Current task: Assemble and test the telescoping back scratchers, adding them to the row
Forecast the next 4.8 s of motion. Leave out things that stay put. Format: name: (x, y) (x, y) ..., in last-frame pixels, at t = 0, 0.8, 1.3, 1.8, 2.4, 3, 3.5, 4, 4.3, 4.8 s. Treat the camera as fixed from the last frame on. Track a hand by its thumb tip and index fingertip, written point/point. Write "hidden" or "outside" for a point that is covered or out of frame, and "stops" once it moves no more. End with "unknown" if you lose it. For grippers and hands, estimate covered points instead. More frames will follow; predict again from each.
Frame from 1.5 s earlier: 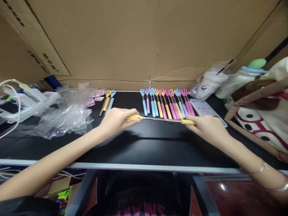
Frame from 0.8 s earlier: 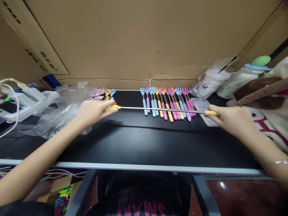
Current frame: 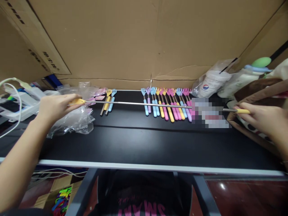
yellow telescoping back scratcher: (162, 106) (166, 109) (166, 112) (162, 113) (162, 116) (162, 121) (165, 115) (168, 110) stops
left hand: (83, 102)/(76, 98) (89, 107)/(87, 106) (102, 111)/(95, 112) (119, 111)/(112, 114) (134, 114)/(126, 116) (150, 121)/(141, 122) (119, 114)/(112, 114) (95, 106)/(88, 106) (88, 105)/(82, 108) (88, 106)/(83, 110)

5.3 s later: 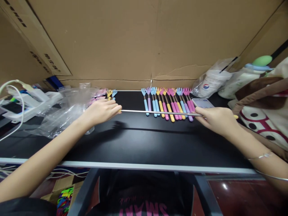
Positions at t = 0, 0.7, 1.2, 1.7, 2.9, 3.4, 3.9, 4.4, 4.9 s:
yellow telescoping back scratcher: (169, 113) (167, 121) (167, 119) (172, 110) (169, 97) (172, 102) (175, 108) (164, 105) (164, 113)
left hand: (120, 110)/(113, 111) (151, 120)/(142, 121) (154, 119)/(149, 119) (121, 109)/(116, 109) (94, 96)/(88, 98) (100, 103)/(97, 101) (114, 108)/(112, 108) (102, 103)/(102, 102) (119, 114)/(117, 113)
right hand: (196, 115)/(201, 117) (170, 119)/(171, 119) (168, 118)/(171, 119) (206, 110)/(214, 112) (237, 100)/(243, 105) (230, 101)/(237, 107) (214, 106)/(222, 111) (223, 105)/(229, 109) (207, 112)/(213, 113)

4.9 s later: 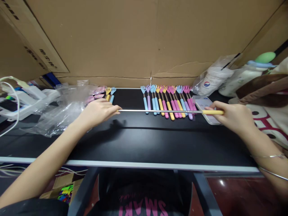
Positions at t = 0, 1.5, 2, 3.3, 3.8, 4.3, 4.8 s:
yellow telescoping back scratcher: (164, 111) (163, 110) (163, 116) (167, 109) (162, 102) (161, 103) (157, 99)
left hand: (118, 112)/(115, 111) (115, 109)/(110, 110) (132, 115)/(128, 115) (109, 108)/(107, 111) (82, 101)/(78, 103) (78, 100)/(79, 100) (64, 92)/(65, 90)
right hand: (207, 110)/(214, 111) (205, 114)/(210, 112) (190, 118)/(194, 117) (216, 113)/(217, 113) (237, 108)/(239, 107) (238, 109)/(239, 108) (244, 106)/(248, 100)

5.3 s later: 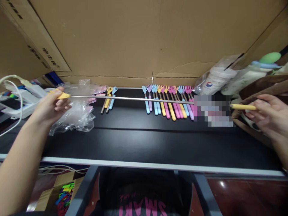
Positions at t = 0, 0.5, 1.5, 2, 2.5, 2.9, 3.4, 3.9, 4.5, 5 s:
yellow telescoping back scratcher: (155, 100) (156, 100) (158, 97) (160, 98) (161, 101) (159, 101) (160, 101) (169, 99) (167, 101) (169, 111)
left hand: (65, 94)/(63, 92) (73, 97)/(71, 94) (94, 94)/(91, 90) (98, 95)/(97, 92) (99, 97)/(97, 96) (109, 96)/(110, 99) (109, 94)/(112, 99) (106, 95)/(107, 95) (108, 95)/(107, 94) (128, 113)/(127, 109)
right hand: (248, 105)/(258, 99) (243, 97)/(252, 98) (233, 101)/(239, 97) (230, 101)/(236, 100) (231, 102)/(238, 99) (218, 102)/(223, 102) (222, 101)/(224, 103) (228, 98)/(235, 99) (225, 100)/(231, 101) (209, 108)/(213, 111)

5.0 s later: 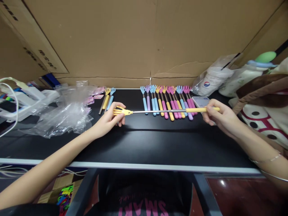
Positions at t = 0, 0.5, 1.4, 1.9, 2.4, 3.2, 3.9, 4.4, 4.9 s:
yellow telescoping back scratcher: (166, 111) (163, 116) (162, 122) (161, 120) (161, 116) (157, 121) (161, 114) (159, 117) (159, 113)
left hand: (125, 114)/(125, 109) (129, 120)/(128, 115) (136, 128)/(138, 120) (135, 124)/(136, 117) (143, 115)/(142, 114) (151, 121)/(146, 120) (132, 114)/(129, 113) (135, 116)/(131, 115) (129, 113)/(126, 112)
right hand: (206, 107)/(210, 110) (197, 117)/(196, 117) (185, 124)/(181, 124) (183, 125)/(179, 121) (167, 119)/(167, 116) (160, 123)/(164, 121) (180, 114)/(183, 114) (175, 120)/(179, 117) (184, 115)/(185, 113)

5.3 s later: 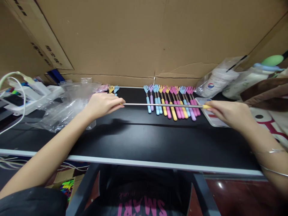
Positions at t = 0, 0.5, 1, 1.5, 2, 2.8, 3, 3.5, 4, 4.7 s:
yellow telescoping back scratcher: (166, 105) (166, 104) (168, 103) (165, 101) (164, 105) (163, 100) (163, 103) (164, 107) (169, 113) (174, 109)
left hand: (123, 105)/(120, 104) (108, 104)/(106, 103) (93, 101)/(90, 100) (88, 94)/(85, 94) (91, 100)/(82, 101) (89, 94)/(81, 98) (94, 97)/(87, 101) (106, 103)/(102, 105) (127, 113)/(123, 113) (126, 108)/(123, 108)
right hand: (206, 110)/(206, 106) (217, 112)/(216, 107) (244, 112)/(241, 110) (243, 112)/(241, 111) (237, 116)/(243, 115) (238, 101)/(247, 106) (233, 103)/(243, 108) (220, 106)/(228, 111) (207, 112)/(216, 116) (213, 111)/(222, 113)

